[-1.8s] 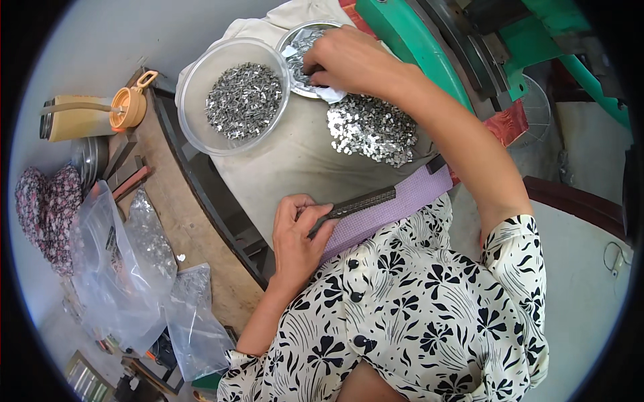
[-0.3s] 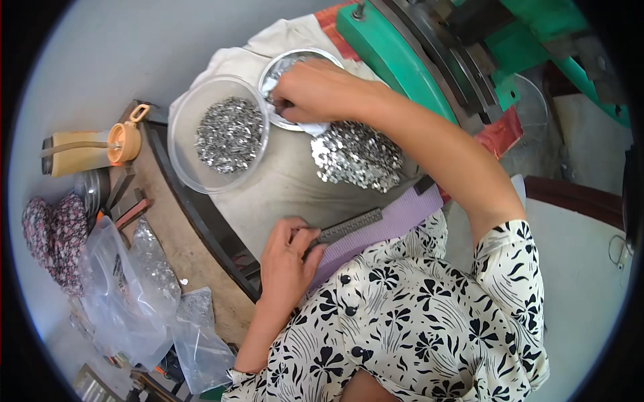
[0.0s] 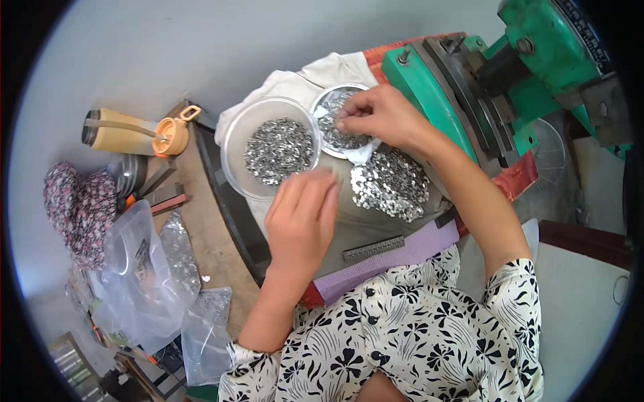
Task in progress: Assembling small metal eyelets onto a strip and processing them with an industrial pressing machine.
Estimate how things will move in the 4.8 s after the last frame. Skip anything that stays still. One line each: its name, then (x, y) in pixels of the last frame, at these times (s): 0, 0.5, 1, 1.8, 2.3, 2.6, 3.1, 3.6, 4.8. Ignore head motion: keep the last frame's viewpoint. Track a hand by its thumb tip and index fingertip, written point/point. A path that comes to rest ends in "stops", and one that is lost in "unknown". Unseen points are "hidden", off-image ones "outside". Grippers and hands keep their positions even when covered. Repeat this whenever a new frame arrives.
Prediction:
pinch of thin metal pins: (337, 121) (358, 109) (363, 104) (358, 103) hidden hidden hidden hidden hidden
left hand: (337, 191)/(334, 176) (355, 121)/(347, 111) (351, 115)/(346, 110) (349, 113)/(345, 111) (357, 101)/(350, 101) (354, 101)/(357, 99) (361, 107)/(359, 106) (371, 122)/(354, 108) (387, 226)/(382, 210)
right hand: (341, 127)/(342, 122) (359, 107)/(355, 109) (363, 109)/(351, 111) (358, 105)/(354, 105) (372, 87)/(365, 90) (378, 85)/(375, 87) (380, 87)/(381, 89) (393, 122)/(400, 127) (390, 220)/(392, 211)

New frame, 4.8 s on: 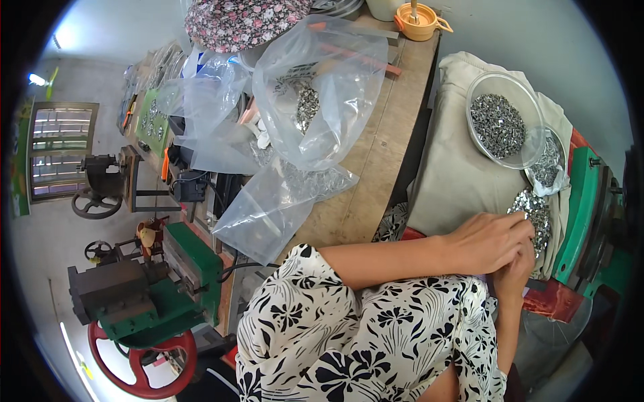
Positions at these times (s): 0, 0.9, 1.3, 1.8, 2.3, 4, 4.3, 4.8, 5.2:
slotted metal jig bar: hidden (488, 256) (482, 254) (477, 250) (473, 247) (473, 247) (473, 246) (472, 248) hidden
pinch of thin metal pins: hidden hidden hidden (489, 239) (470, 236) (468, 239) (471, 241) (470, 242) hidden
left hand: (513, 250)/(522, 236) (474, 247)/(477, 231) (466, 269)/(477, 240) (453, 251)/(463, 234) stops
right hand: (496, 247)/(504, 242) (502, 240)/(505, 238) (500, 240)/(505, 238) (492, 248)/(496, 245) (472, 243)/(477, 240) (473, 245)/(479, 242) (474, 248)/(481, 243) (474, 250)/(483, 246) (485, 253)/(490, 247)

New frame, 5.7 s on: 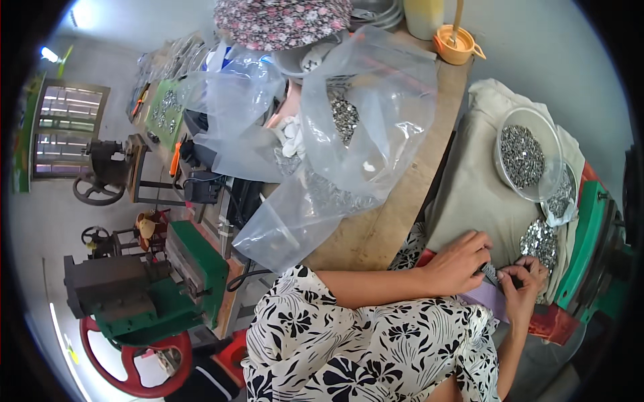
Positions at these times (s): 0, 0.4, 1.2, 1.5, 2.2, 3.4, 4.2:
left hand: (478, 275)/(481, 263) (481, 271)/(483, 260) (480, 272)/(482, 260) (480, 272)/(481, 261) (479, 271)/(480, 260) (466, 270)/(468, 257) (466, 272)/(467, 259)
right hand: (500, 278)/(505, 277) (503, 280)/(508, 277) (506, 283)/(511, 278) (506, 283)/(511, 280) (504, 283)/(511, 281) (519, 287)/(525, 282) (507, 291)/(512, 287)

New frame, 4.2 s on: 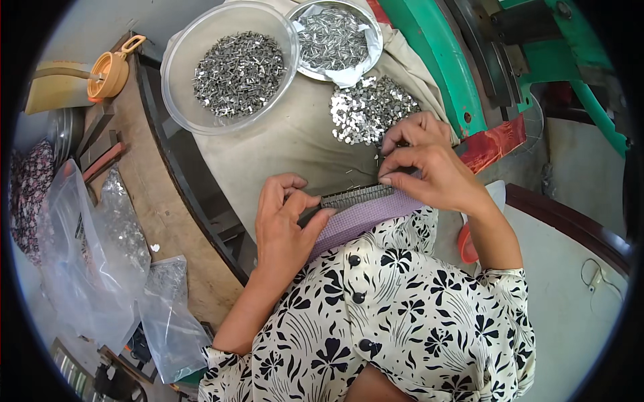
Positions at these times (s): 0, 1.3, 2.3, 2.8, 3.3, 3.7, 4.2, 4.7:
slotted metal jig bar: (352, 197) (352, 201) (354, 201) (352, 203) (352, 202) (349, 202) (350, 201) (345, 210)
left hand: (326, 214)/(310, 205) (326, 226)/(311, 214) (326, 224)/(311, 214) (325, 224)/(311, 214) (324, 222)/(312, 212) (324, 221)/(312, 210) (325, 222)/(313, 210) (326, 231)/(315, 220)
right hand: (390, 184)/(390, 176) (397, 167)/(397, 160) (394, 182)/(389, 171) (386, 166)/(388, 158) (387, 188)/(390, 177) (382, 190)/(382, 179) (385, 189)/(384, 178) (363, 192)/(359, 183)

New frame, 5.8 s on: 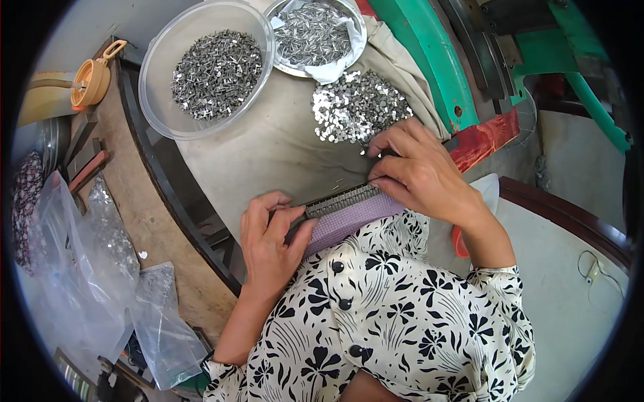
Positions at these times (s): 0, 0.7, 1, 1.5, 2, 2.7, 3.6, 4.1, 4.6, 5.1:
slotted metal jig bar: (339, 201) (336, 203) (336, 201) (337, 201) (338, 200) (335, 200) (317, 207) (323, 198) (333, 201) (341, 199)
flat dark metal cover strip: hidden (437, 156) (441, 155) (441, 155) (441, 156) (450, 168) (356, 195) (337, 203) (341, 205) (344, 205)
left hand: (309, 224)/(299, 212) (310, 225)/(302, 217) (310, 224)/(302, 215) (311, 224)/(302, 213) (309, 223)/(300, 216) (309, 224)/(301, 216) (292, 212)/(283, 215) (305, 217)/(294, 219) (307, 223)/(294, 220) (309, 232)/(310, 212)
right hand: (381, 187)/(382, 177) (446, 163)/(447, 142) (447, 165)/(448, 144) (448, 164)/(449, 144) (448, 165)/(450, 146) (452, 180)/(459, 160) (386, 201)/(385, 180) (365, 208)/(360, 190) (373, 203)/(375, 178) (377, 206)/(379, 189)

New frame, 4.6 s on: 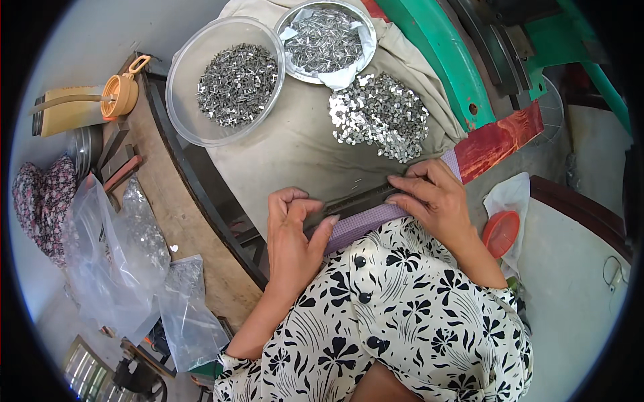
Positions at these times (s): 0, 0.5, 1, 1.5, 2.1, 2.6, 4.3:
slotted metal jig bar: (354, 200) (361, 199) (488, 132) (525, 103) (495, 62) (492, 53) (495, 69)
flat dark metal cover strip: (362, 204) (364, 204) (492, 129) (528, 102) (498, 61) (496, 52) (499, 68)
left hand: (329, 221)/(317, 218) (331, 229)/(332, 210) (444, 124)/(464, 106) (513, 67)/(514, 66) (500, 117)/(509, 103) (490, 107)/(515, 83) (488, 105)/(471, 23)
right hand: (394, 203)/(395, 178) (397, 205)/(398, 188) (505, 155)/(520, 139) (525, 131)/(535, 130) (512, 124)/(522, 120) (523, 74)/(521, 61) unknown

